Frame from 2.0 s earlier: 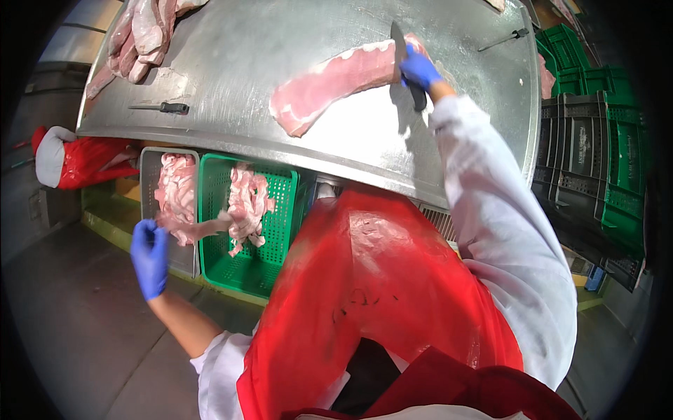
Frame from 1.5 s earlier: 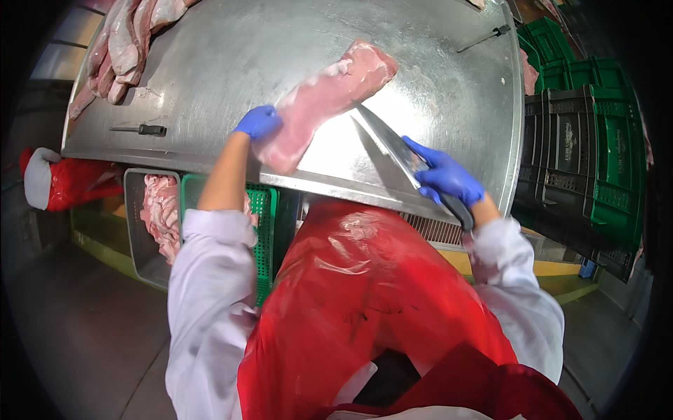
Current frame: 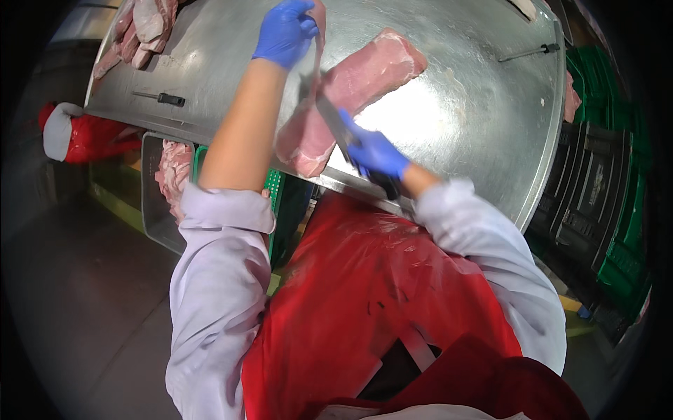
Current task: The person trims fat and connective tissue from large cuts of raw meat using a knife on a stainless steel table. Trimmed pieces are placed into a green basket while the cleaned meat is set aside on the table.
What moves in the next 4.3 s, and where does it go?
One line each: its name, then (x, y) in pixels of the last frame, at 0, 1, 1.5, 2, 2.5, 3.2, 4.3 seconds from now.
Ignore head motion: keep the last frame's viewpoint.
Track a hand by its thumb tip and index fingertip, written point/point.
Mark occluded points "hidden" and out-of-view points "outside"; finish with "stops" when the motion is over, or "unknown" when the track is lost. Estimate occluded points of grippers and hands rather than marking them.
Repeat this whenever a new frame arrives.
large black-handled knife: (350, 142) (330, 114) (379, 151) (465, 204) (500, 220) (496, 187) (468, 149)
pork loin: (345, 92) (345, 92) (354, 94) (467, 78) (370, 75) hidden hidden
thin strip of meat trimming: (318, 47) (167, 223) hidden hidden hidden hidden hidden
left hand: (302, 5)/(306, 10) (123, 273)/(119, 260) (328, 113)/(315, 88) (481, 37)/(485, 48) (366, 84)/(349, 51) (532, 73)/(513, 52) (167, 13)/(144, 23)
right hand: (350, 137)/(341, 103) (329, 122)/(318, 92) (385, 163)/(378, 125) (459, 225)/(479, 197) (490, 239)/(508, 221) (489, 214)/(507, 193) (459, 168)/(475, 152)

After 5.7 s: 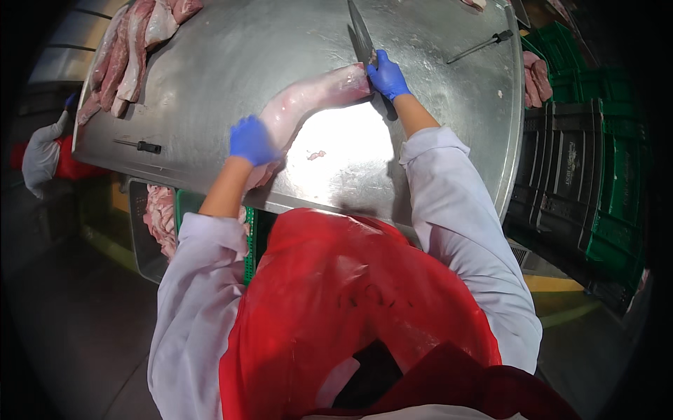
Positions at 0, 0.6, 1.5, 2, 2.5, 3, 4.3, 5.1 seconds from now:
large black-handled knife: (368, 52) (343, 70) (320, 94) (331, 143) (292, 122) (294, 164) (364, 63) (390, 128)
pork loin: (300, 103) (306, 109) (299, 111) (290, 114) (293, 103) (293, 103) (280, 113) (291, 115)
wide strip of pork fat: hidden hidden hidden (290, 97) (273, 113) (253, 124) (217, 236) hidden
left hand: (283, 144)/(265, 125) (315, 88)/(313, 89) (307, 78)/(303, 82) (290, 72)/(286, 76) (273, 68)/(276, 69) (245, 69)/(245, 78) (185, 201)/(176, 195) (319, 83)/(306, 72)
right hand: (366, 65)/(374, 55) (347, 84)/(353, 58) (327, 114)/(326, 87) (325, 136)/(317, 107) (298, 135)/(289, 112) (290, 163)/(279, 138) (355, 66)/(364, 51) (381, 146)/(398, 112)

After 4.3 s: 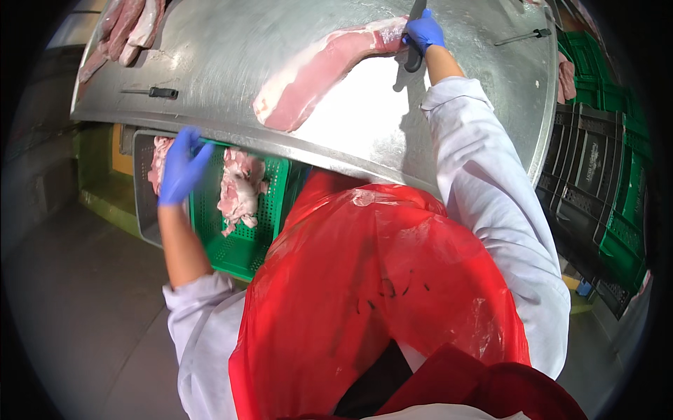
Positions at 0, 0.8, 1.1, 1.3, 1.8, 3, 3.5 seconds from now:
large black-handled knife: (414, 26) (447, 91) (398, 41) (367, 60) (352, 72) (297, 139) (255, 137)
pork loin: (321, 63) (339, 63) (339, 62) (337, 62) (320, 69) stops
left hand: (209, 148)/(198, 141) (373, 37)/(357, 24) (358, 30)/(351, 32) (353, 25)/(347, 28) outside unknown
right hand: (406, 27)/(415, 15) (437, 107)/(455, 77) (395, 47)/(414, 26) (365, 62)/(375, 37) (345, 70)/(353, 46) (287, 129)/(285, 98) (269, 144)/(254, 114)

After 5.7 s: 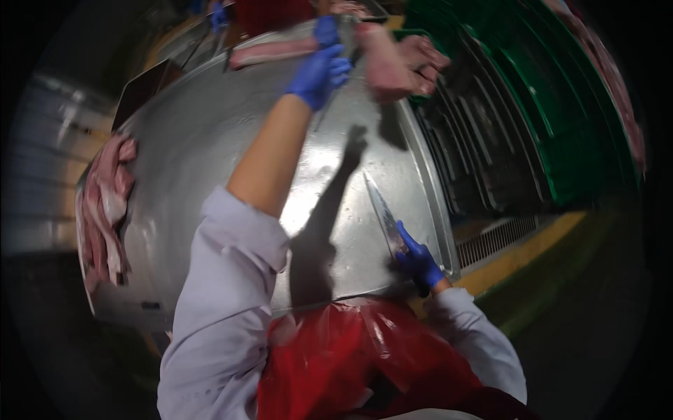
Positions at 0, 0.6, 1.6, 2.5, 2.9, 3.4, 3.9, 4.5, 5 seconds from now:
large black-handled knife: (390, 231) (329, 236) (284, 252) (248, 192) (258, 200) (304, 198) (260, 230) (305, 229) (253, 246)
pork loin: (105, 205) (105, 205) (134, 236) (226, 256) (227, 251) (217, 250) (217, 244) (214, 253) (221, 248)
left hand: (337, 56)/(344, 61) (150, 230)/(138, 233) (160, 247)/(146, 243) (240, 257)/(229, 247) (229, 248)/(225, 242) (248, 210)/(243, 212) (238, 211)/(234, 214) (243, 218)/(230, 221) (227, 218)/(224, 221)
right hand: (400, 250)/(403, 219) (338, 260)/(334, 225) (288, 274)/(288, 239) (264, 201)/(244, 180) (272, 219)/(263, 193) (307, 213)/(306, 181) (265, 242)/(259, 213) (314, 247)/(306, 218) (254, 253)/(245, 224)

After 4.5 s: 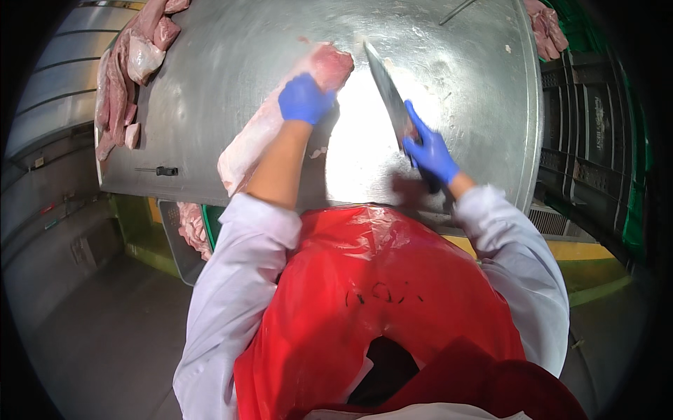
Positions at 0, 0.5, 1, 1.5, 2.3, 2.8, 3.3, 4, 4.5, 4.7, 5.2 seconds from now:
large black-handled knife: (401, 118) (325, 118) (305, 116) (297, 140) (261, 169) (259, 193) (223, 204) (307, 48) (401, 145) (426, 106) (380, 95)
pork loin: (276, 115) (282, 113) (289, 109) (246, 151) (246, 151) (246, 151) (246, 151) (255, 134) (284, 141) (313, 137) (334, 122)
wide strip of pork fat: hidden hidden (285, 82) (277, 114) (249, 128) (213, 160) (122, 298) (242, 252) hidden hidden hidden
left hand: (321, 83)/(302, 83) (297, 80)/(289, 84) (286, 68)/(286, 73) (312, 73)/(307, 82) (267, 99)/(264, 111) (198, 151)/(193, 163) (106, 323)/(105, 320) (207, 222)/(192, 217) (277, 162)/(272, 140) (332, 113)/(320, 99) (327, 69)/(323, 74)
right hand: (403, 141)/(406, 105) (325, 127)/(322, 91) (308, 129)/(308, 94) (294, 156)/(294, 139) (259, 181)/(257, 156) (241, 185)/(242, 172) (235, 210)/(217, 183) (300, 54)/(305, 38) (396, 164)/(408, 119) (419, 127)/(443, 91) (373, 101)/(391, 65)

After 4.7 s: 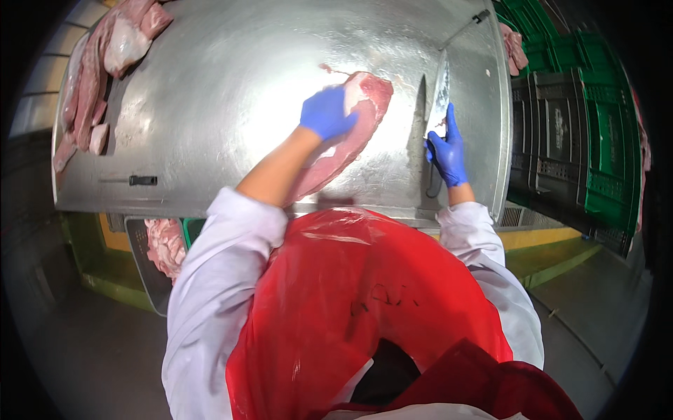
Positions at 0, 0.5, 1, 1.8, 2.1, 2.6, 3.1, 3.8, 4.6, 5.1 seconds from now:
large black-handled knife: (436, 121) (396, 108) (357, 97) (356, 120) (351, 110) (364, 171) (427, 195) (341, 148) (314, 202) (280, 195)
pork loin: (339, 142) (336, 131) (331, 136) (316, 139) stops
thin strip of meat trimming: hidden hidden hidden (336, 88) (344, 89) (344, 88) (343, 108) (326, 96) (319, 158) (234, 305)
left hand: (356, 120)/(339, 107) (332, 81)/(326, 85) (337, 81)/(329, 87) (342, 67)/(341, 70) (353, 57)/(356, 65) (350, 46)/(348, 52) (325, 92)/(309, 76) (337, 62)/(333, 82) (363, 73)/(363, 89) (116, 276)/(151, 251)
right hand: (431, 137)/(449, 109) (391, 113)/(406, 83) (362, 116)/(362, 85) (359, 125)/(354, 96) (355, 127)/(351, 98) (362, 167)/(353, 135) (438, 204)/(429, 172) (343, 149)/(336, 115) (315, 203)/(310, 171) (288, 206)/(280, 171)

